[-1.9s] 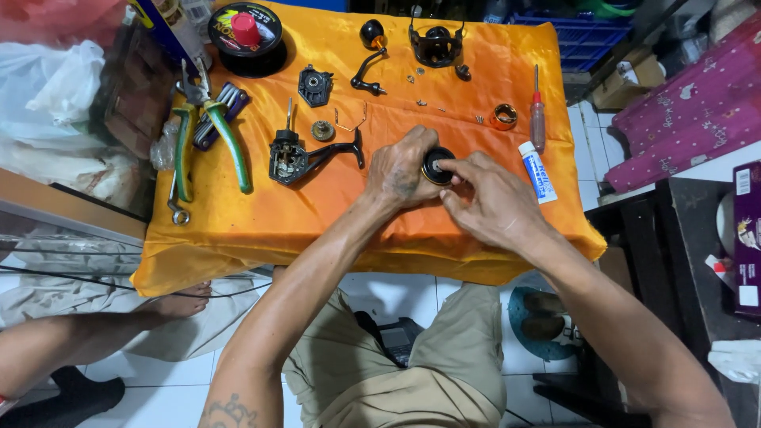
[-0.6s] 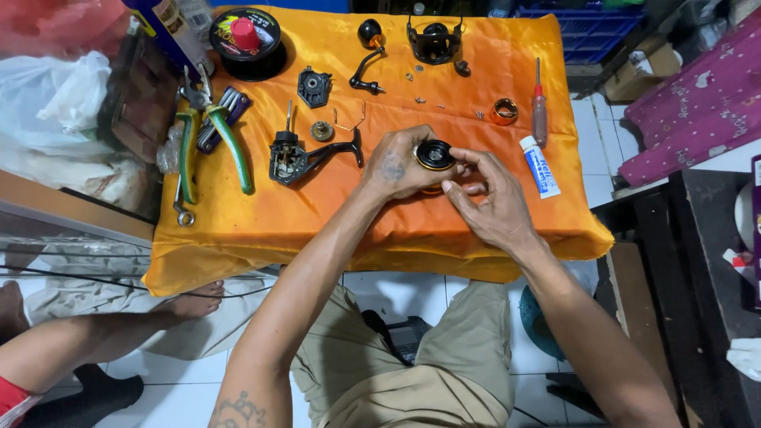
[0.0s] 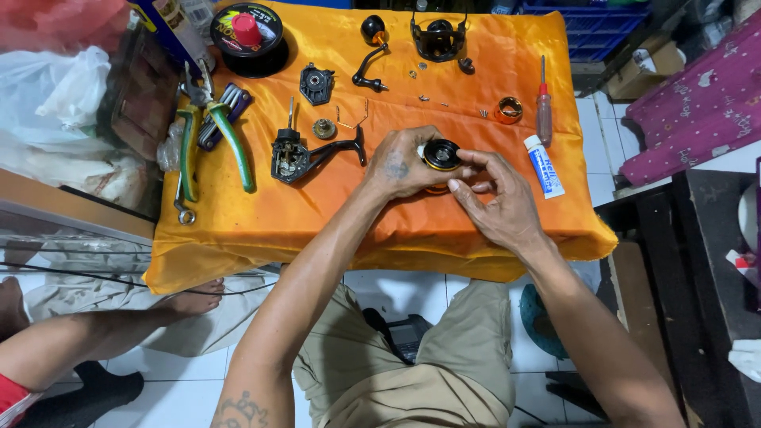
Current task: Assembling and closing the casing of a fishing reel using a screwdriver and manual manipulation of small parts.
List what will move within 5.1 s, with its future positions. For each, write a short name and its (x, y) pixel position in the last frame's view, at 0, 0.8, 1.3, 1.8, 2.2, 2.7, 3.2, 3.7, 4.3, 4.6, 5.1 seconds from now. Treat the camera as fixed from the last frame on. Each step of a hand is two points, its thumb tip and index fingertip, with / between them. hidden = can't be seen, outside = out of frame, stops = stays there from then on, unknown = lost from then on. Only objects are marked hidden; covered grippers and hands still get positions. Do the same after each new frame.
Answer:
black and gold reel spool: (440, 156) (446, 165) (445, 168) (448, 168) (448, 171) (448, 169) (448, 168) (453, 164) (459, 166) stops
crumpled white tissue: (421, 150) hidden hidden (431, 159) (431, 161) (429, 164) (431, 161) (432, 158) (432, 167) stops
left hand: (456, 176)/(444, 153) (453, 178)/(449, 147) (455, 174)/(446, 150) (457, 177)/(447, 154) (457, 179)/(446, 158) (458, 185)/(444, 161) (462, 182)/(455, 154) (461, 184)/(458, 147) (464, 187)/(468, 152) (462, 184)/(473, 153) (462, 184)/(475, 152)
right hand: (449, 182)/(457, 152) (440, 181)/(456, 146) (440, 188)/(451, 170) (442, 187)/(452, 175) (452, 192)/(446, 172) (452, 192)/(453, 170) (438, 189)/(464, 144) (451, 186)/(473, 144) (465, 187)/(483, 162) (470, 187)/(474, 168) (466, 188)/(479, 173)

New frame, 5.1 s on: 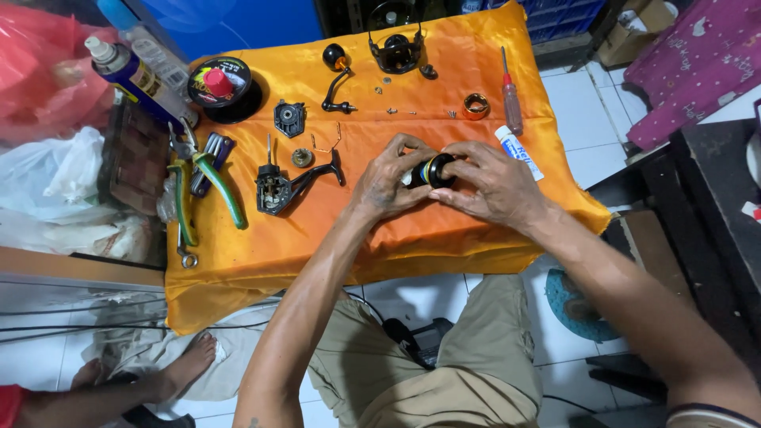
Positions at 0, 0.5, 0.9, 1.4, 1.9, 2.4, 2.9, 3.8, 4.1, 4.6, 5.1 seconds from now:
black and gold reel spool: (434, 172) (457, 131) (474, 46) (469, 37) stops
crumpled white tissue: (407, 178) (400, 166) (398, 170) (398, 168) (404, 156) (410, 144) (405, 151) (419, 143) (423, 152) (414, 160) (413, 162)
left hand: (436, 187)/(440, 155) (443, 186)/(424, 121) (439, 186)/(424, 148) (424, 161)/(421, 149) (402, 152)/(404, 105) (411, 149)/(416, 120) (415, 150)/(405, 154) (421, 139)/(411, 121) (463, 103)/(467, 80) (479, 113)/(476, 99) (478, 102)/(476, 99)
right hand: (436, 191)/(446, 175) (444, 151)/(470, 108) (458, 62)/(483, 14) (452, 45)/(481, 4) (403, 187)/(399, 154) (420, 143)/(413, 130) (419, 160)/(412, 137) (418, 165)/(416, 138) (422, 159)/(426, 154) (419, 169)/(429, 167) (416, 171)/(429, 168)

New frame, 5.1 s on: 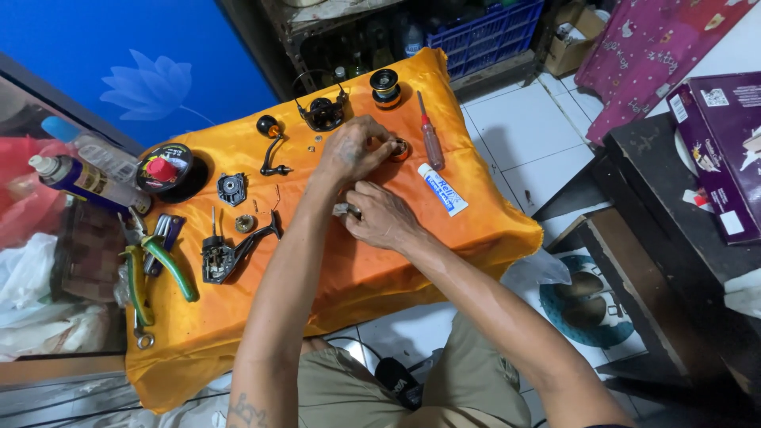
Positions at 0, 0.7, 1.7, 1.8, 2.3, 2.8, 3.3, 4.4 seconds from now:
crumpled white tissue: (344, 210) (374, 157) (381, 172) (374, 165) (363, 173) (380, 166) (366, 178) (377, 173)
left hand: (393, 146)/(392, 143) (348, 158)/(350, 159) (343, 158)/(348, 164) (347, 159)/(350, 164) (352, 163)/(354, 170) (341, 156)/(346, 168) (354, 167)/(353, 177) (342, 157)/(345, 171)
right hand: (347, 218)/(360, 213) (381, 161)/(373, 140) (383, 167)/(374, 148) (375, 162)/(368, 148) (366, 173)/(355, 162) (384, 162)/(375, 141) (363, 170)/(357, 148) (385, 152)/(366, 150)

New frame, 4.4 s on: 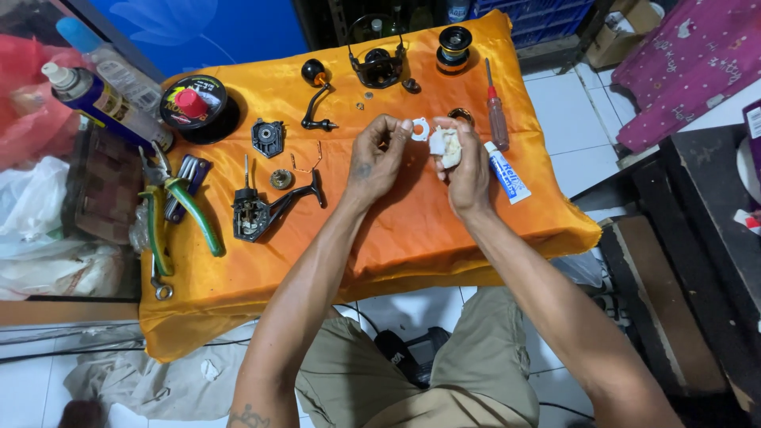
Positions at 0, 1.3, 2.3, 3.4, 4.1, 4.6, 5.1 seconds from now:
crumpled white tissue: (446, 146) (427, 140) (435, 136) (439, 139) (422, 142) (423, 145) (414, 238)
thin silver washer: (419, 130) hidden (424, 138) (422, 139) (404, 128) (391, 120) (396, 112)
left hand: (408, 122)/(407, 138) (417, 132)/(420, 124) (425, 138)/(422, 126) (423, 140)/(417, 126) (416, 139)/(411, 128) (384, 111)/(381, 102) (388, 119)/(383, 104)
right hand: (463, 123)/(436, 118) (431, 141)/(430, 110) (444, 134)/(443, 108) (439, 128)/(438, 122) (418, 145)/(420, 119) (421, 151)/(416, 127) (421, 247)/(399, 234)

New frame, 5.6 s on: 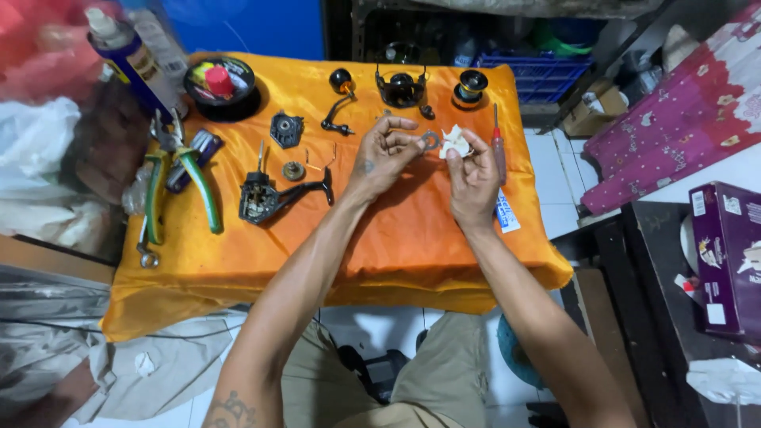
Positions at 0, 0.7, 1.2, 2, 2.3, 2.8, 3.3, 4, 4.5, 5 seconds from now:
crumpled white tissue: (454, 143) (450, 160) (458, 152) (454, 156) (454, 156) (439, 146) (450, 165) (447, 157) (446, 168) (442, 173)
thin silver washer: (430, 140) (437, 160) (435, 156) (441, 159) (443, 157) (432, 152) (436, 161) (435, 152) (433, 166) (432, 165)
left hand: (422, 146)/(415, 124) (441, 173)/(438, 150) (430, 155)/(423, 142) (437, 163)/(441, 145) (435, 160)/(438, 144) (430, 155)/(432, 157) (432, 157)/(430, 170) (427, 149)/(434, 156) (429, 159)/(430, 171) (432, 155)/(423, 171)
right hand: (452, 153)/(467, 132) (444, 156)/(444, 147) (468, 145)/(461, 132) (457, 148)/(454, 139) (456, 149)/(452, 140) (441, 158)/(445, 132) (443, 156)/(439, 151) (461, 152)/(453, 130) (446, 156)/(441, 146) (435, 167)/(430, 159)

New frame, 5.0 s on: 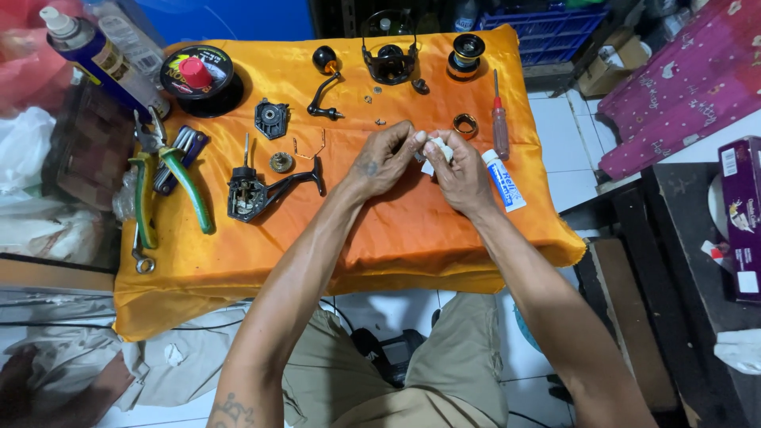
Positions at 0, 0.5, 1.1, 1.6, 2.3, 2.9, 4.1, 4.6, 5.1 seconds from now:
right hand: (428, 148)/(423, 139) (443, 134)/(430, 132) (426, 147)/(421, 136) (443, 139)/(429, 136) (429, 148)/(425, 142) (431, 148)/(426, 142) (430, 148)/(425, 144) (430, 148)/(426, 143) (438, 141)/(427, 128)

